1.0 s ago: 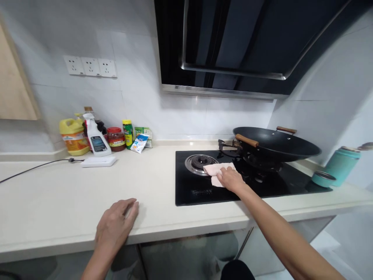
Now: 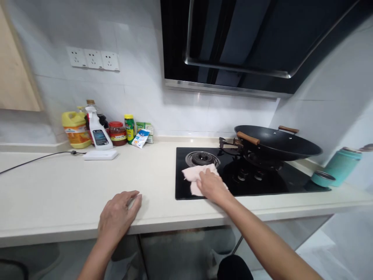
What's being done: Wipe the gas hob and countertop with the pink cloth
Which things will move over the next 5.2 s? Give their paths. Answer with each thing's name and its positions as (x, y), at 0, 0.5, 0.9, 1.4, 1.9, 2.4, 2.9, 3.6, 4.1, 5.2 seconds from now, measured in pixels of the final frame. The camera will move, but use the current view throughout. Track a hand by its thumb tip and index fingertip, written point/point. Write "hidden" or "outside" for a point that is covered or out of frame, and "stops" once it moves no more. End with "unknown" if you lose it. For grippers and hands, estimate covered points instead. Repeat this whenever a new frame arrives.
pink cloth: (202, 179) (173, 204) (196, 204) (188, 207) (77, 220) (116, 187) (131, 166) (164, 150) (166, 158) (158, 202)
left hand: (139, 197)/(138, 197) (183, 204)/(179, 186) (224, 219)/(212, 194) (211, 228)/(202, 206) (104, 207)/(91, 194) (132, 180)/(126, 172) (145, 161)/(137, 156) (171, 147)/(168, 144) (175, 156)/(173, 151) (168, 199)/(171, 186)
right hand: (198, 180)/(200, 177) (210, 184)/(206, 178) (234, 188)/(228, 184) (237, 188)/(231, 186) (233, 194)/(231, 189) (195, 167)/(193, 169) (189, 176)/(191, 182) (186, 184)/(190, 185) (196, 168)/(198, 174) (199, 169)/(201, 174)

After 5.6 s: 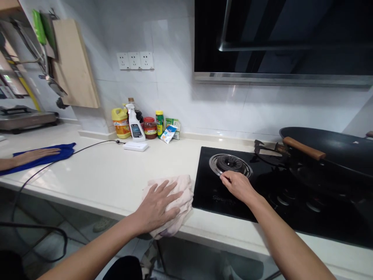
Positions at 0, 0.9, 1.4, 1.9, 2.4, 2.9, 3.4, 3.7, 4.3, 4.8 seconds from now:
pink cloth: (169, 205) (145, 182) (163, 163) (177, 156) (175, 151) (197, 150) (204, 153) (202, 166) (171, 211) (119, 199)
left hand: (176, 209)/(183, 194) (157, 179)/(154, 167) (174, 159)/(169, 153) (183, 154)/(182, 151) (184, 148)/(179, 144) (200, 143)/(198, 143) (215, 154)/(212, 149) (214, 170)/(212, 162) (181, 216)/(187, 199) (131, 197)/(133, 186)
right hand: (222, 177)/(224, 184) (219, 179)/(220, 185) (216, 180)/(218, 187) (214, 183)/(218, 190) (216, 182)/(218, 189) (215, 182)/(218, 189) (222, 172)/(222, 178) (230, 167)/(229, 173) (243, 195)/(240, 192) (267, 223)/(264, 217)

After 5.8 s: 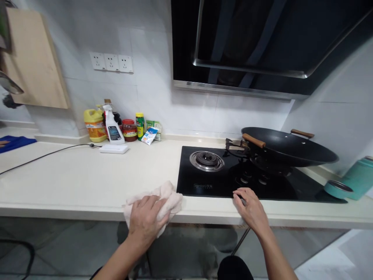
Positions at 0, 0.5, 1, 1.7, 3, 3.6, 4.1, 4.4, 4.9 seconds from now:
pink cloth: (154, 205) (184, 188) (218, 181) (189, 186) (99, 205) (84, 207) (97, 206) (139, 210) (164, 208)
left hand: (166, 207)/(166, 201) (188, 180)/(188, 177) (235, 189)/(232, 180) (197, 197)/(199, 184) (107, 212)/(107, 198) (71, 229)/(85, 202) (85, 224)/(103, 199) (133, 233)/(145, 204) (162, 231)/(169, 204)
right hand: (235, 196)/(233, 194) (235, 197)/(234, 194) (239, 196)/(236, 190) (217, 177)/(215, 173) (198, 167)/(198, 171) stops

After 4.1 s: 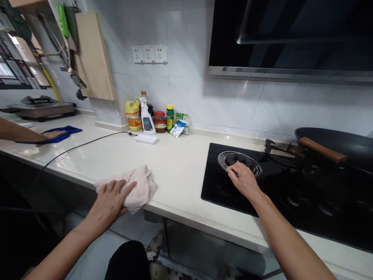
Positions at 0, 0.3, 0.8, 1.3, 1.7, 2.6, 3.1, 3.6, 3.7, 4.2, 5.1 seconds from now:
pink cloth: (129, 189) (163, 201) (186, 207) (151, 176) (163, 155) (192, 141) (215, 145) (245, 149) (248, 150) (225, 147) (214, 183)
left hand: (120, 203)/(134, 184) (156, 222)/(168, 196) (183, 230)/(192, 204) (159, 174)/(157, 164) (173, 152)/(166, 147) (197, 140)/(196, 138) (220, 144)/(218, 140) (256, 150)/(252, 147) (259, 154)/(257, 149) (233, 147)/(232, 144) (224, 188)/(225, 177)
right hand: (229, 170)/(227, 174) (229, 170)/(227, 174) (229, 172)/(228, 176) (225, 173)/(224, 177) (224, 174)/(222, 177) (211, 182)/(213, 186) (221, 172)/(219, 175) (230, 166)/(226, 167) (230, 166)/(227, 168) (244, 160)/(240, 164) (243, 160)/(240, 164)

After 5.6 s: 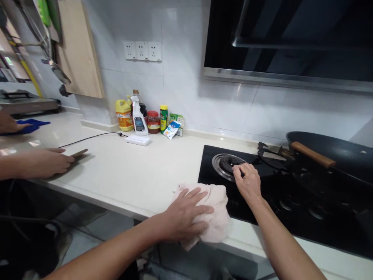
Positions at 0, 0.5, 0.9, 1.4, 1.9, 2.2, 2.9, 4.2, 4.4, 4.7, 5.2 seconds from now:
pink cloth: (202, 213) (186, 211) (185, 209) (148, 197) (176, 177) (189, 161) (186, 146) (134, 196) (113, 189) (111, 192) (110, 193)
left hand: (204, 227)/(213, 212) (189, 221)/(196, 205) (188, 216)/(196, 205) (154, 201)/(159, 187) (188, 178)/(185, 163) (199, 161)/(197, 154) (193, 145)/(191, 140) (141, 193)/(142, 179) (124, 184)/(123, 174) (114, 198)/(117, 185) (102, 209)/(110, 185)
right hand: (235, 168)/(234, 172) (233, 169)/(231, 173) (232, 170)/(230, 174) (227, 171)/(227, 177) (220, 174)/(221, 181) (218, 176)/(218, 183) (218, 177)/(218, 183) (228, 200)/(226, 198) (259, 232)/(255, 226) (304, 261)/(293, 247) (308, 262)/(296, 246)

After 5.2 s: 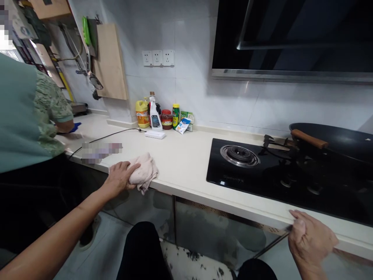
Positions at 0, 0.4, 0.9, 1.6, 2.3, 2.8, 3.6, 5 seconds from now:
pink cloth: (139, 172) (141, 172) (200, 191) (255, 205) (239, 200) (276, 200) (325, 186) (262, 154)
left hand: (134, 183)/(138, 166) (139, 186)/(144, 170) (198, 204)/(204, 188) (239, 219)/(251, 203) (214, 196)/(220, 189) (213, 182)/(215, 182) (223, 163)/(223, 164) (220, 168)/(222, 170)
right hand: (299, 220)/(291, 212) (298, 219)/(291, 211) (298, 215)/(290, 211) (244, 218)/(250, 198) (230, 210)/(230, 189) (280, 191)/(280, 185) (322, 173)/(330, 180) (254, 153)/(257, 151)

